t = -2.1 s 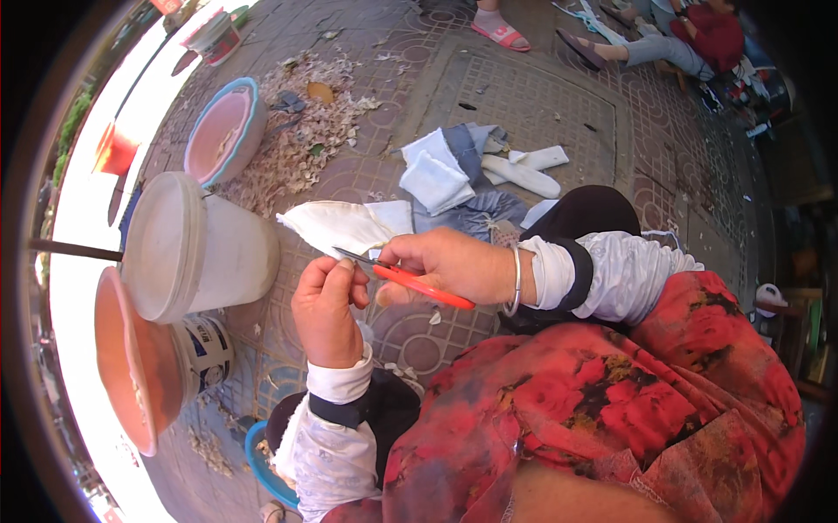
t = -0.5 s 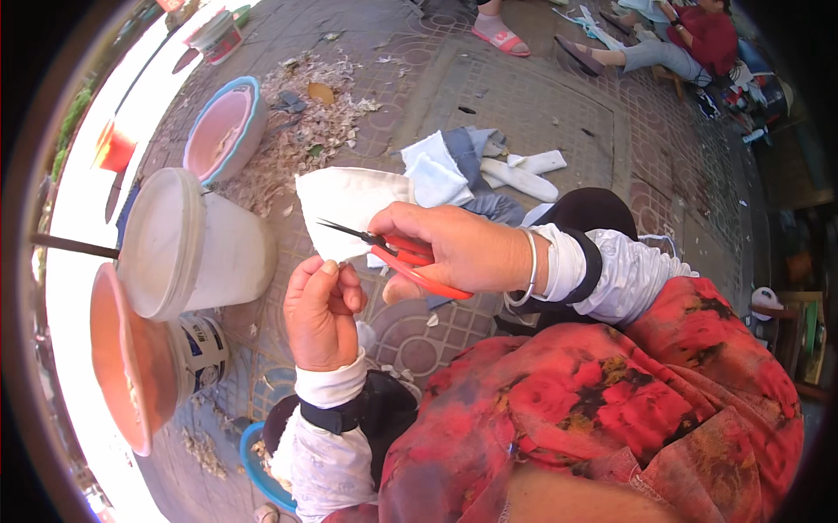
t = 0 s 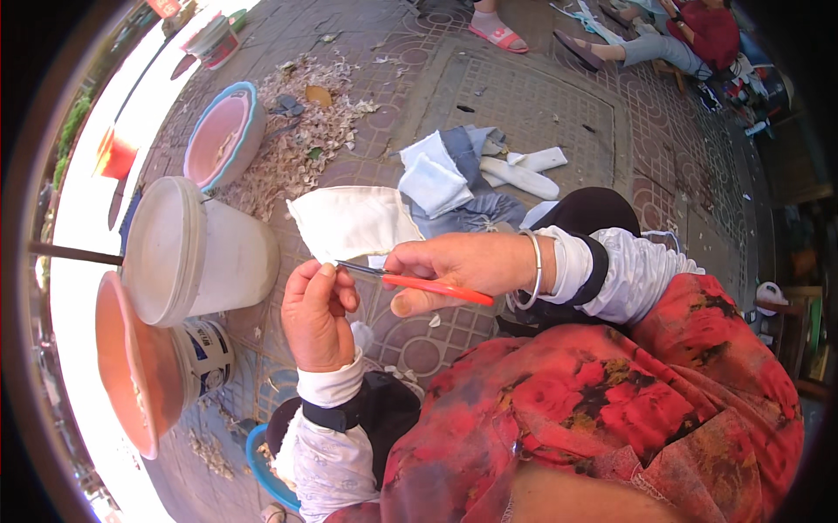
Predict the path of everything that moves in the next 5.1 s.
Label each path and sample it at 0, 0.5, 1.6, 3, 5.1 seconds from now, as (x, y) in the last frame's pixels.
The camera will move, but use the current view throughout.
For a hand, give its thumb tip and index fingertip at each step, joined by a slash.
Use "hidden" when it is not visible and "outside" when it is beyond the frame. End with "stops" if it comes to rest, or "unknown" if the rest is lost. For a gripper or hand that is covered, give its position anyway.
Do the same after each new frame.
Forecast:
red-handled scissors: (411, 281) (409, 282) (402, 283) (402, 242) hidden
white fabric piece: (351, 221) (345, 223) (344, 234) (425, 285) (359, 365)
left hand: (323, 266)/(326, 262) (327, 266)/(330, 263) (328, 272)/(329, 272) (375, 280)/(366, 248) (329, 312)/(325, 308)
right hand: (397, 312)/(397, 294) (395, 314)/(393, 287) (400, 317)/(405, 279) (402, 280)/(378, 248) (451, 274)/(458, 269)

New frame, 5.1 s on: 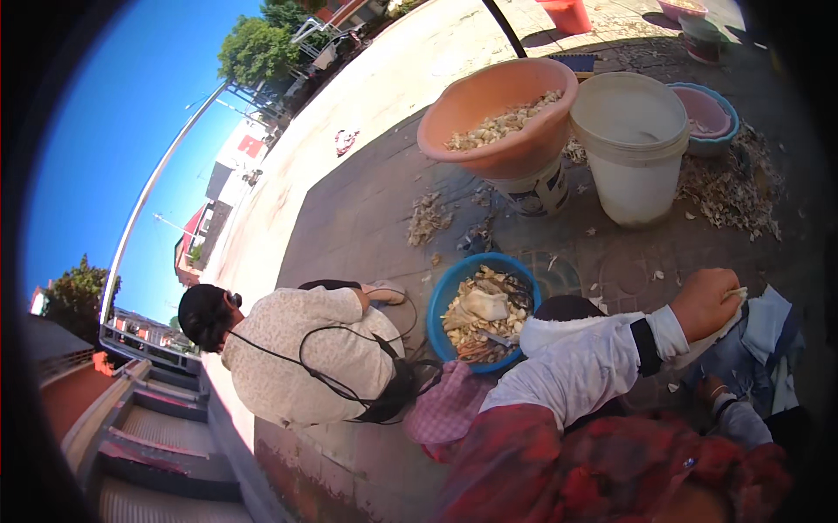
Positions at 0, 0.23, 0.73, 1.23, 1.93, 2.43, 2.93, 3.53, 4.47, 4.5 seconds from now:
white fabric piece: (707, 339) (710, 353) (717, 356) (714, 372) (737, 358) (743, 340) (737, 341) (754, 344) (751, 329) (749, 335)
left hand: (743, 300)/(740, 295) (745, 308)/(742, 303) (744, 319)/(741, 314) (749, 337)/(745, 330) (767, 316)/(764, 315) (767, 302)/(766, 303) (765, 280)/(764, 283) (774, 291)/(777, 289) (759, 289)/(761, 289) (764, 285)/(766, 285)
right hand: (704, 384)/(707, 388) (702, 384)/(706, 386) (691, 380)/(693, 381) (688, 376)/(689, 375) (698, 352)/(698, 349) (730, 316)/(730, 311) unknown

